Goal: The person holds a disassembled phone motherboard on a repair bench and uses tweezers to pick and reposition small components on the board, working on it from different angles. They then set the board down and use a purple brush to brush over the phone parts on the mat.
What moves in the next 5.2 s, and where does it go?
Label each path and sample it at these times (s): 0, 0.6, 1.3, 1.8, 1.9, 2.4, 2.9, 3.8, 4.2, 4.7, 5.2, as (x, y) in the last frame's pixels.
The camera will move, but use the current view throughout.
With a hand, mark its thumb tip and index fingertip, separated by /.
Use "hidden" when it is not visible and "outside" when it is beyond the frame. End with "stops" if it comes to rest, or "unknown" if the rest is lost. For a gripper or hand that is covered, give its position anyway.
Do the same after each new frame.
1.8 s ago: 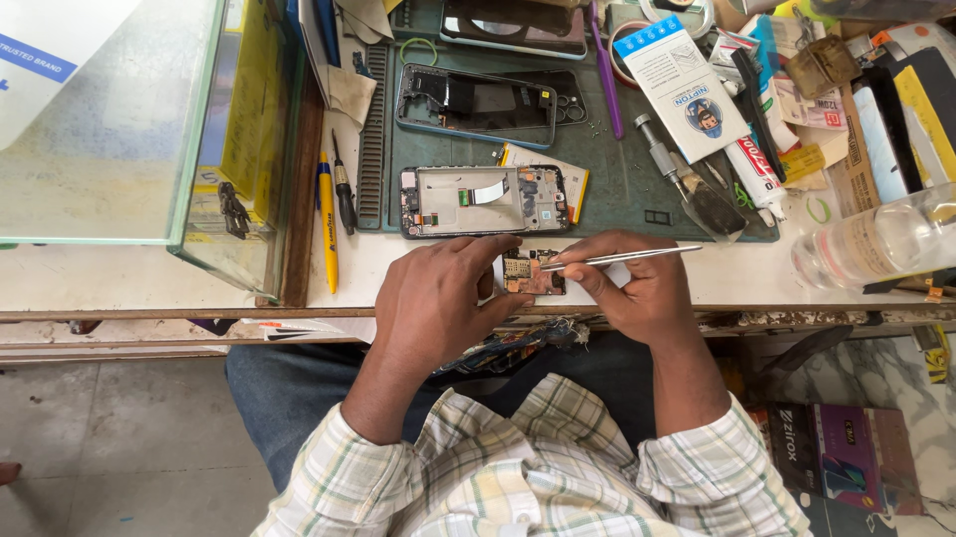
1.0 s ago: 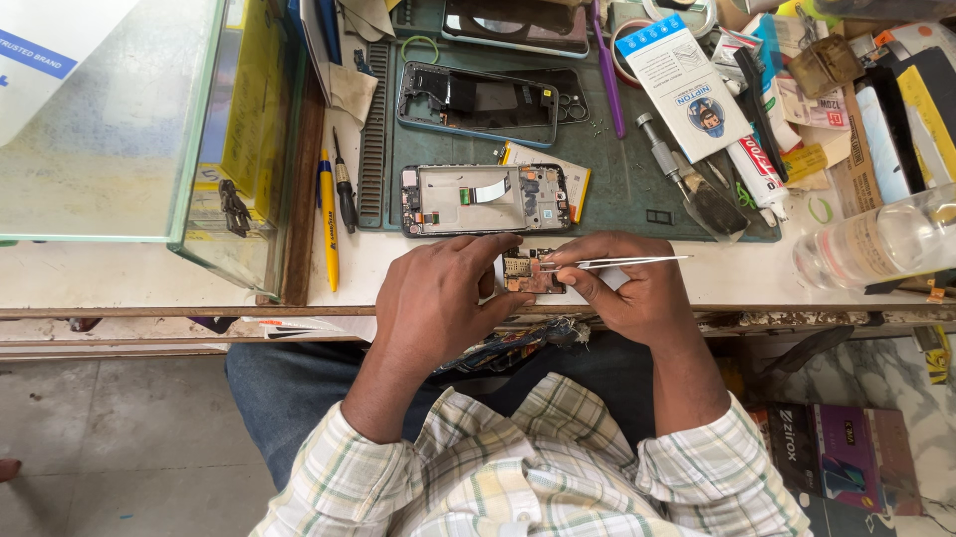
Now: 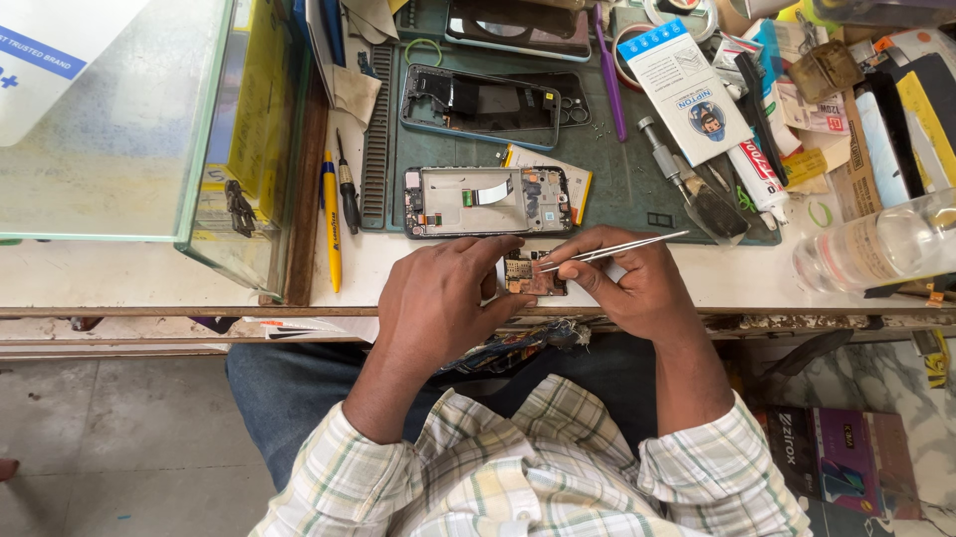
phone motherboard: (536, 274) (536, 276) (537, 270) (528, 263) (527, 261) (532, 263) (503, 247) (502, 259) (505, 269) (511, 272) (525, 255)
metal tweezers: (614, 251) (620, 258) (627, 231) (606, 259) (603, 260) (594, 276) (572, 261) (584, 259) (587, 260) (590, 272) (610, 265)
left hand: (526, 300)/(513, 242) (525, 302)/(514, 242) (530, 303)/(515, 241) (532, 298)/(505, 232) (535, 297)/(507, 229) (529, 301)/(508, 225) (512, 295)/(498, 217) (518, 295)/(506, 228) (521, 299)/(511, 237) (524, 302)/(519, 239) (523, 300)/(485, 197)
right hand: (563, 270)/(554, 258) (567, 272)/(567, 256) (603, 238)/(595, 216) (564, 257)/(562, 223) (561, 259)/(560, 224) (555, 277)/(550, 240) (541, 262)/(535, 233) (550, 257)/(545, 240) (547, 270)/(545, 245) (546, 276)/(555, 263) (567, 265)/(571, 256)

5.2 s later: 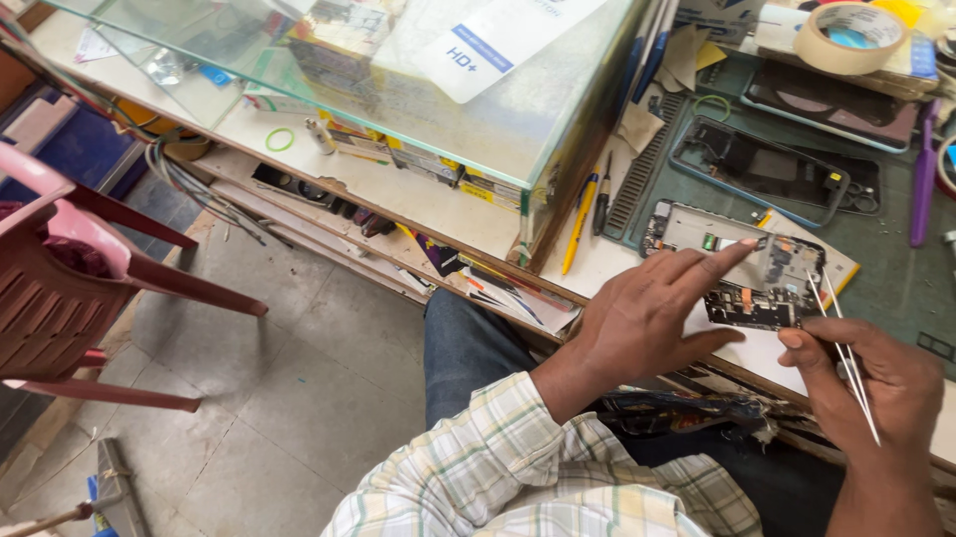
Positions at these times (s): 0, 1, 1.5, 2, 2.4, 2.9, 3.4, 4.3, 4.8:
phone motherboard: (751, 306) (748, 313) (747, 314) (744, 312) (745, 312) (747, 318) (750, 325) (751, 332) (746, 346)
metal tweezers: (845, 358) (828, 361) (823, 361) (820, 361) (821, 361) (823, 369) (825, 373) (922, 383) (824, 368)
left hand: (734, 343)/(745, 234) (722, 333)/(743, 251) (728, 333)/(736, 262) (726, 333)/(732, 264) (721, 332)/(730, 264) (725, 338)/(737, 266) (725, 342)/(744, 274) (731, 355)/(741, 292) (729, 365)/(759, 303)
right hand: (789, 337)/(797, 331) (771, 338)/(785, 337) (770, 335)/(788, 337) (767, 336)/(786, 333) (763, 336)/(787, 334) (763, 345)/(784, 342) (765, 349)/(786, 347) (925, 380)/(892, 322) (767, 359)/(782, 336)

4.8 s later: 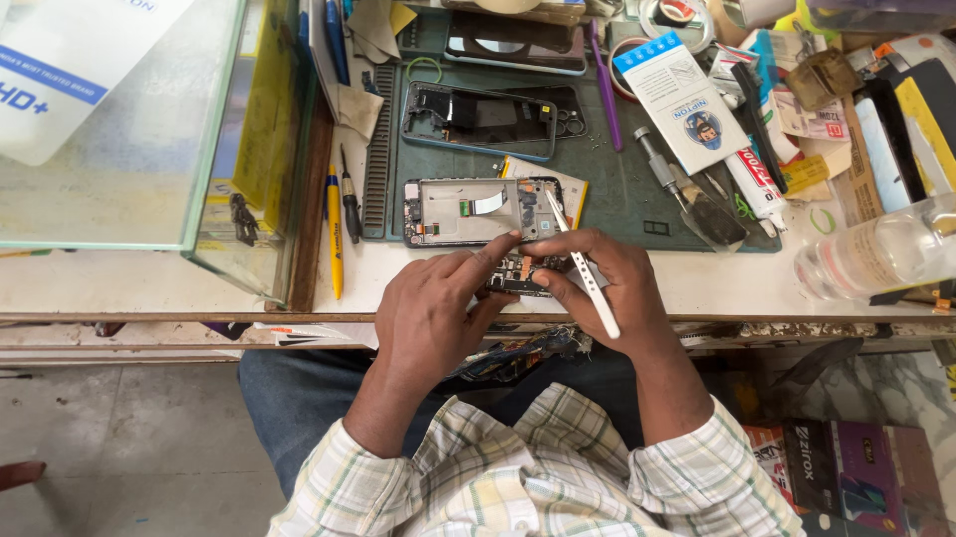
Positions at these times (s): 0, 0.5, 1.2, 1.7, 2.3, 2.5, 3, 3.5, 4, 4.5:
phone motherboard: (518, 274) (503, 271) (523, 255) (507, 265) (512, 267) (515, 265) (520, 267) (528, 268) (525, 271) (518, 272)
metal tweezers: (583, 265) (570, 272) (592, 262) (622, 282) (626, 251) (618, 253) (643, 262) (630, 271) (611, 285) (601, 287)
left hand: (513, 299)/(510, 229) (492, 300)/(494, 227) (505, 287)/(499, 222) (499, 294)/(489, 224) (510, 295)/(490, 228) (513, 297)/(496, 232) (517, 296)/(499, 231) (525, 295)/(505, 237) (522, 298)/(504, 241) (519, 300)/(500, 244)
right hand: (540, 278)/(542, 251) (533, 275)/(537, 243) (553, 255)/(563, 243) (579, 221)/(566, 216) (587, 233)/(593, 214) (577, 238)/(585, 205) (598, 237)/(598, 204) (578, 262)/(577, 246) (559, 278)/(559, 271) (550, 277)/(552, 270)

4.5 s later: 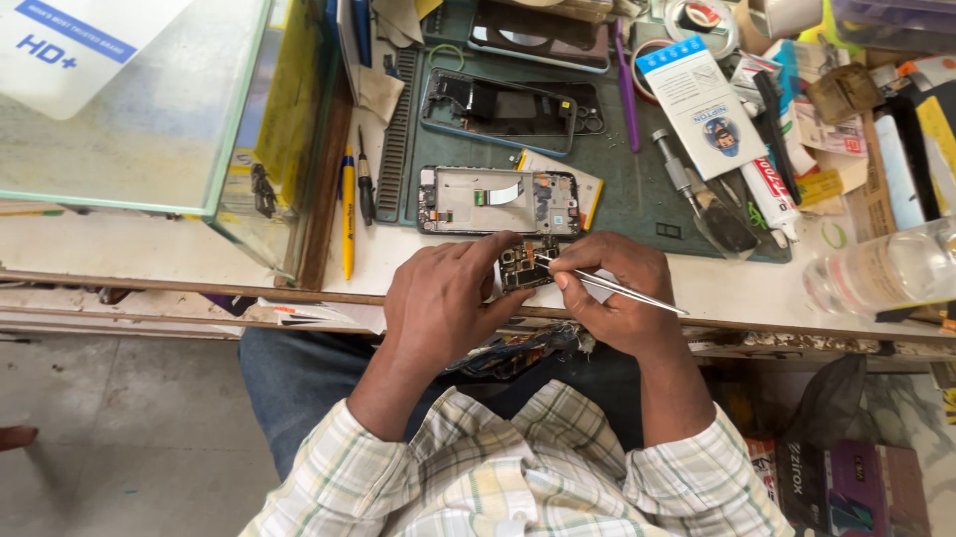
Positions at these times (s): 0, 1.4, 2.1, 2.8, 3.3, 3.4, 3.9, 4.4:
phone motherboard: (527, 265) (531, 260) (537, 255) stops
metal tweezers: (609, 286) (601, 262) (616, 262) (628, 262) (646, 255) (644, 259) (663, 261) (658, 277)
right hand: (559, 273)/(561, 266) (566, 250)/(557, 225) (574, 245)/(572, 223) (589, 243)/(585, 221) (610, 234)/(610, 214) (607, 237)/(608, 217) (634, 237)/(639, 210) (649, 258)/(632, 221)

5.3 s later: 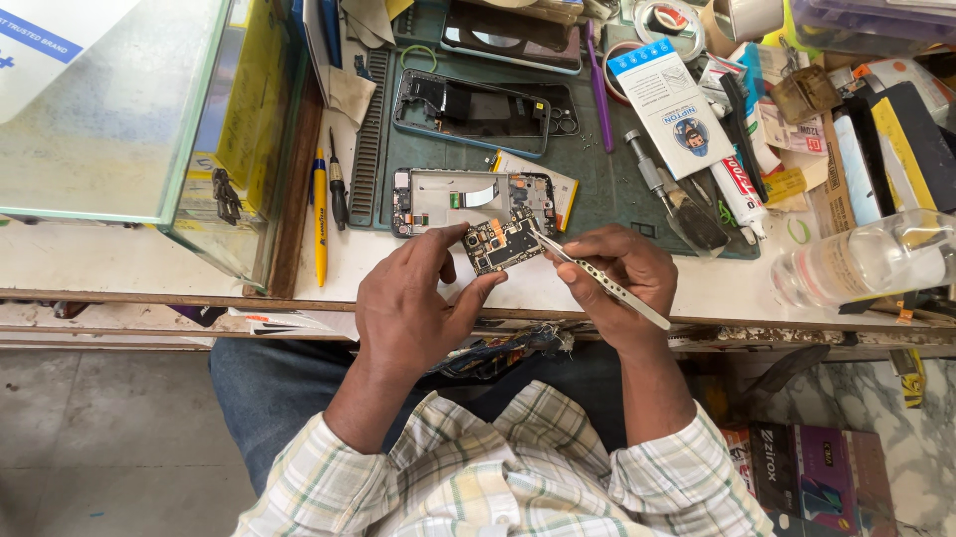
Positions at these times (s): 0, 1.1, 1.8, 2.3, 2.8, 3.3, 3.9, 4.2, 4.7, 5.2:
right hand: (562, 270)/(572, 249) (551, 261)/(553, 250) (550, 261)/(552, 246) (548, 261)/(549, 248) (550, 259)/(552, 249) (548, 259)/(550, 249) (546, 255)/(545, 244) stops

